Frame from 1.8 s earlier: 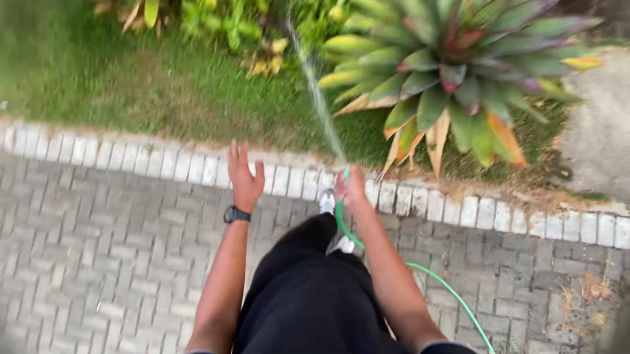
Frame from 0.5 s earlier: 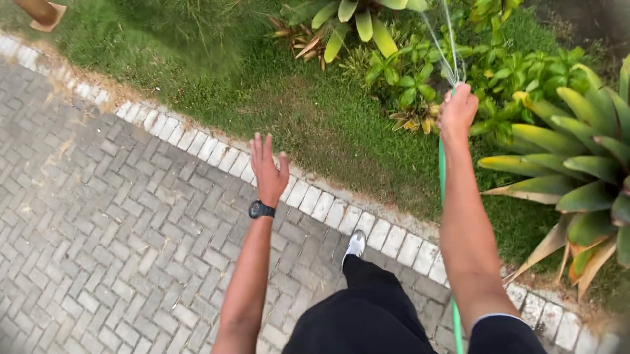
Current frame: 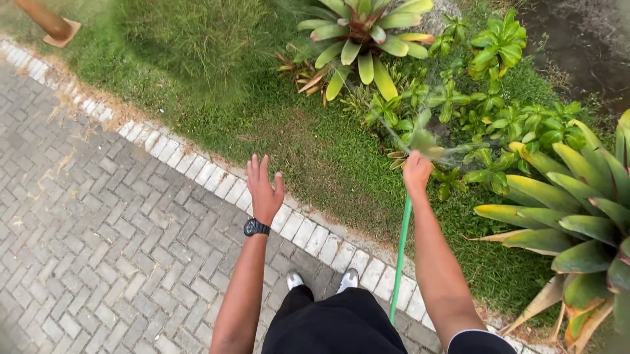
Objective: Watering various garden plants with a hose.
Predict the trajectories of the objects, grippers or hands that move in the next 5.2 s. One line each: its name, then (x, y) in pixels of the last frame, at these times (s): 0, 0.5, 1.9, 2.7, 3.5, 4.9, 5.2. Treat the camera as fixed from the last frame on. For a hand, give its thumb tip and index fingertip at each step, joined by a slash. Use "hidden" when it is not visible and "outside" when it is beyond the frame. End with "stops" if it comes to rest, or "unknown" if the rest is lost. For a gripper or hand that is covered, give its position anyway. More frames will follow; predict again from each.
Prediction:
green garden hose: (402, 246) (419, 186) (357, 238) (275, 253) (241, 265) (291, 250) (294, 264)
left hand: (278, 175)/(265, 157) (285, 153)/(273, 134) (237, 202)/(224, 190) (139, 221)/(128, 211) (166, 236)/(156, 221) (168, 226)/(153, 212) (165, 226)/(151, 213)
right hand: (416, 151)/(409, 162) (434, 89)/(425, 108) (342, 159)/(342, 169) (250, 171)/(258, 183) (218, 185)/(229, 196) (263, 179)/(275, 189) (257, 201)/(268, 209)

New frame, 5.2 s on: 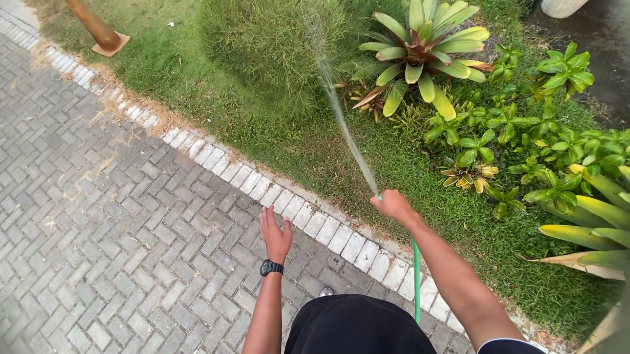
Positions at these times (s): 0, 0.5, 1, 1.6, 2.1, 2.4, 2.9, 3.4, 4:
green garden hose: (417, 265) (422, 257) (425, 253) (457, 273) (478, 296) (488, 297) (468, 338) (437, 305) (423, 314)
left hand: (286, 219)/(270, 205) (292, 215)/(278, 201) (280, 218)/(264, 205) (304, 203)/(291, 188) (340, 191)/(331, 170) (345, 186)/(337, 166) (361, 200)/(351, 179) (328, 194)/(316, 174) (291, 201)/(279, 184)
right hand: (374, 200)/(382, 208) (401, 191)/(404, 204) (409, 189)/(412, 205) (447, 200)/(450, 217) (490, 206)/(488, 227) (493, 206)/(492, 227) (433, 239)/(441, 250) (421, 213)/(422, 225) (439, 224)/(435, 238)

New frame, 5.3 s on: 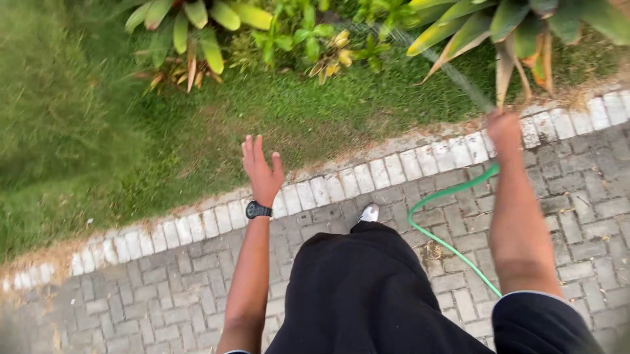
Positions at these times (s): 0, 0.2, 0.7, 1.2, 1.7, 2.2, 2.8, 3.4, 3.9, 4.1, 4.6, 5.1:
green garden hose: (418, 205) (483, 210) (529, 150) (520, 123) (575, 125) (618, 150) outside outside outside outside outside outside
left hand: (276, 154)/(258, 136) (302, 119)/(285, 97) (335, 66)/(325, 44) (364, 36)/(356, 18) outside (528, 33)/(520, 8) outside outside outside outside outside outside
right hand: (497, 107)/(499, 120) outside (578, 72)/(571, 93) (609, 42)/(600, 61) outside outside outside outside outside outside outside outside

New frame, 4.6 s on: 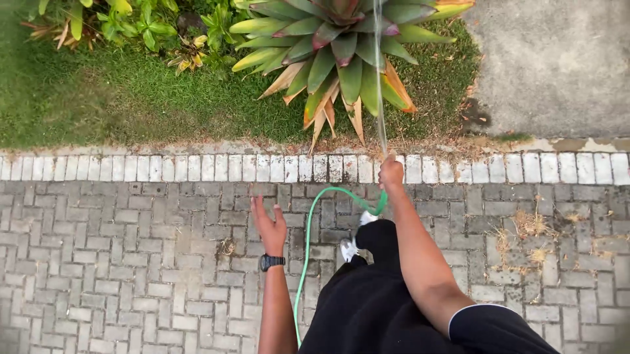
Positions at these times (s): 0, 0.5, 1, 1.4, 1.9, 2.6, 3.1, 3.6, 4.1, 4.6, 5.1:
green garden hose: (323, 192) (421, 190) (448, 174) (448, 152) (392, 134) (365, 102) (412, 67) (491, 10) (405, 57) (383, 104) (380, 130)
left hand: (276, 206)/(259, 194) (311, 200)/(294, 190) (346, 187)/(332, 170) (330, 188)/(315, 170) (264, 110)/(255, 92) (252, 80)/(248, 65) (278, 49)/(276, 29) outside (280, 27)/(280, 11) (227, 54)/(226, 39) (238, 88)/(238, 75)
right hand: (393, 151)/(382, 170) (482, 80)/(473, 86) (473, 41)/(468, 33) (444, 31)/(440, 24) (391, 44)/(392, 40) (369, 33)/(370, 30) outside outside (397, 9)/(396, 6) (351, 44)/(353, 38) (348, 82)/(351, 78)

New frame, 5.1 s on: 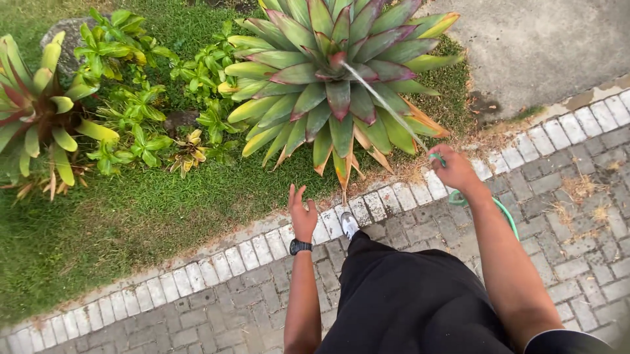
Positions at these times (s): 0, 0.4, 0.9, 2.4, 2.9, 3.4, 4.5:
green garden hose: (496, 203) (550, 240) (590, 266) outside (610, 332) (620, 326) outside
left hand: (309, 200)/(303, 187) (343, 237)/(327, 220) (361, 326)/(343, 315) outside outside outside outside
right hand: (432, 160)/(431, 154) (459, 205)/(459, 197) (494, 247)/(495, 241) outside (553, 350)/(551, 342) (558, 341)/(554, 335) outside

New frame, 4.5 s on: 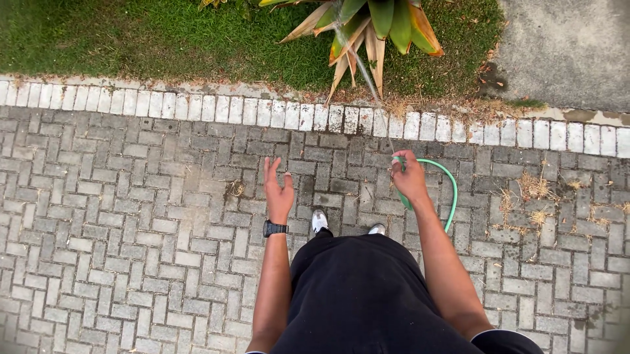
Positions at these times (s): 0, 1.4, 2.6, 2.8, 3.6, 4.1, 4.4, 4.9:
green garden hose: (441, 167) (428, 166) (426, 34) (420, 21) outside outside outside outside
left hand: (286, 175)/(279, 158) (259, 157)/(255, 142) outside outside outside outside outside outside
right hand: (395, 161)/(395, 155) (384, 141)/(386, 136) outside outside outside outside outside outside

